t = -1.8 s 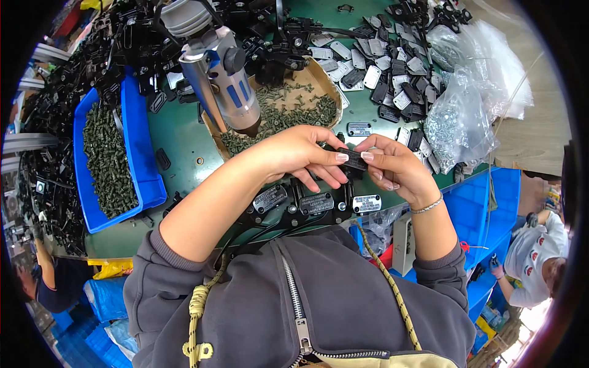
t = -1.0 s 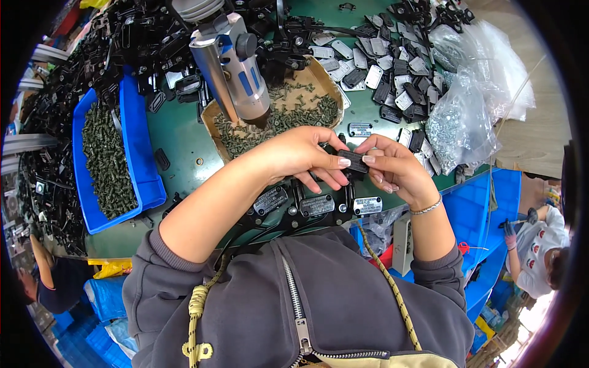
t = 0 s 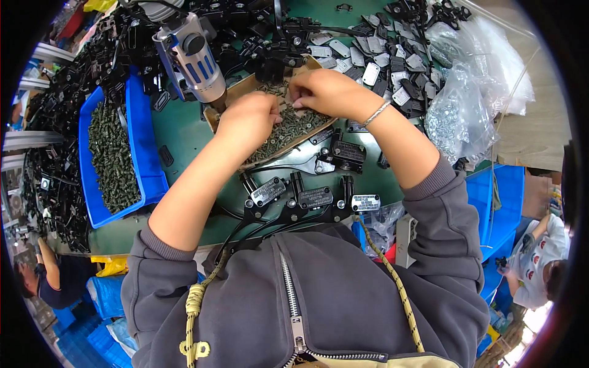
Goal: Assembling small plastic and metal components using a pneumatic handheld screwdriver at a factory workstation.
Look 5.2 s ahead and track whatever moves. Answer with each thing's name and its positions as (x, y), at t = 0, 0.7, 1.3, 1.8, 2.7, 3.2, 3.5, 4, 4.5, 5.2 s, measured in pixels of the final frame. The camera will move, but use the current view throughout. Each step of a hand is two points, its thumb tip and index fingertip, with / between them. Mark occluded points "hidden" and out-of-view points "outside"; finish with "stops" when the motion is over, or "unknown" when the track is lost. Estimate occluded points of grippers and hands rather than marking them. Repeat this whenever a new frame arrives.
left hand: (275, 119)/(270, 112) (280, 120)/(275, 114) (318, 159)/(313, 149) (352, 203)/(350, 195) (267, 126)/(268, 111) (269, 127)/(263, 119) (273, 124)/(264, 117) (309, 215)/(305, 210) (307, 208)/(307, 205) (249, 134)/(252, 127)
right hand: (299, 106)/(300, 96) (384, 199)/(387, 184) (371, 198)/(373, 185) (370, 199)/(374, 194) (362, 209)/(366, 205) (303, 106)/(301, 96) (296, 108)/(294, 98) (339, 193)/(335, 185) (335, 191)/(331, 182) (297, 116)/(289, 99)

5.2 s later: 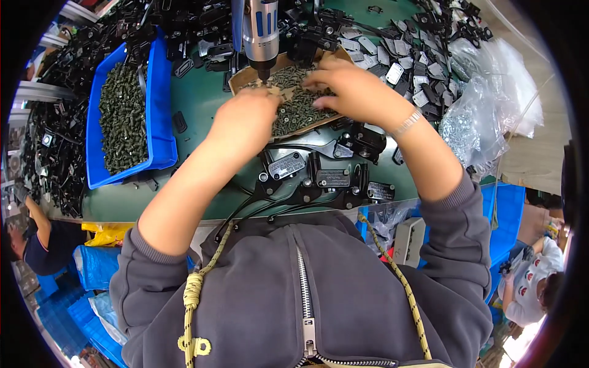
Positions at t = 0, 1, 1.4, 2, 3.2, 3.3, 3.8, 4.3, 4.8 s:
left hand: (268, 111)/(272, 105) (254, 139)/(256, 131) (262, 169)/(263, 160) (287, 188)/(280, 183) (277, 182)/(277, 173) (274, 182)/(274, 173) (283, 182)/(279, 174) (261, 159)/(260, 152) (276, 150)/(273, 136)
right hand: (317, 100)/(312, 83) (319, 83)/(318, 76) (310, 159)/(306, 148) (311, 163)/(309, 154) (313, 159)/(311, 150) (309, 161)/(305, 152) (311, 161)/(306, 153) (309, 133)/(305, 122) (304, 101)/(299, 89)

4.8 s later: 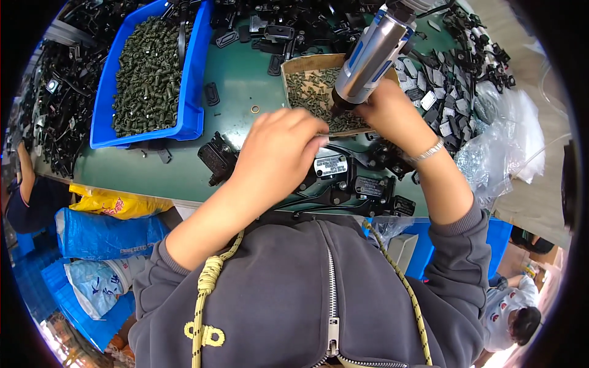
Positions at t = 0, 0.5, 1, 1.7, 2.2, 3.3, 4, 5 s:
black brake lever assembly: (217, 158) (217, 158) (217, 158) hidden hidden (228, 157) (246, 155) (241, 150)
left hand: (318, 147)/(318, 132) (315, 182)/(316, 161) (313, 184)/(312, 164) (299, 106)/(300, 104) (307, 96)/(309, 93) (224, 150)/(223, 147) (243, 148)/(237, 138) (237, 135)/(221, 137)
right hand: (350, 105)/(347, 92) (328, 182)/(328, 172) (323, 183)/(330, 170) (331, 110)/(332, 98) (333, 103)/(338, 96) (242, 163)/(246, 146) (252, 161)/(258, 142) (250, 156)/(255, 137)

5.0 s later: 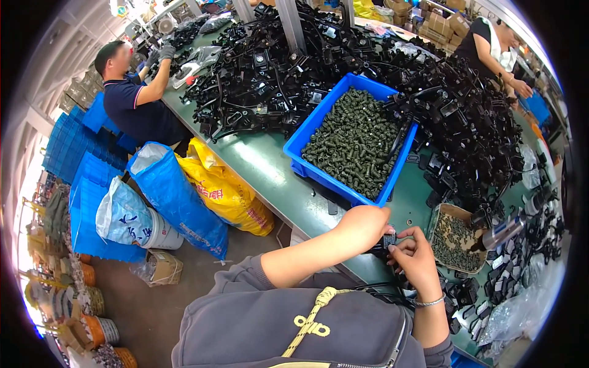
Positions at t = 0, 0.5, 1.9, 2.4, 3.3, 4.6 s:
silver and blue pneumatic screwdriver: (502, 232) (502, 232) (453, 239) (458, 243) (445, 256) (436, 258)
left hand: (391, 230)/(379, 224) (389, 226)/(378, 222) (385, 233)/(394, 230) (392, 233)/(397, 226) (394, 231)/(401, 231) (396, 231)/(401, 233)
right hand: (391, 249)/(400, 239) (389, 248)/(398, 238) (456, 249)/(456, 216) (452, 244)/(483, 196) (438, 251)/(453, 232) (423, 236)/(445, 224)

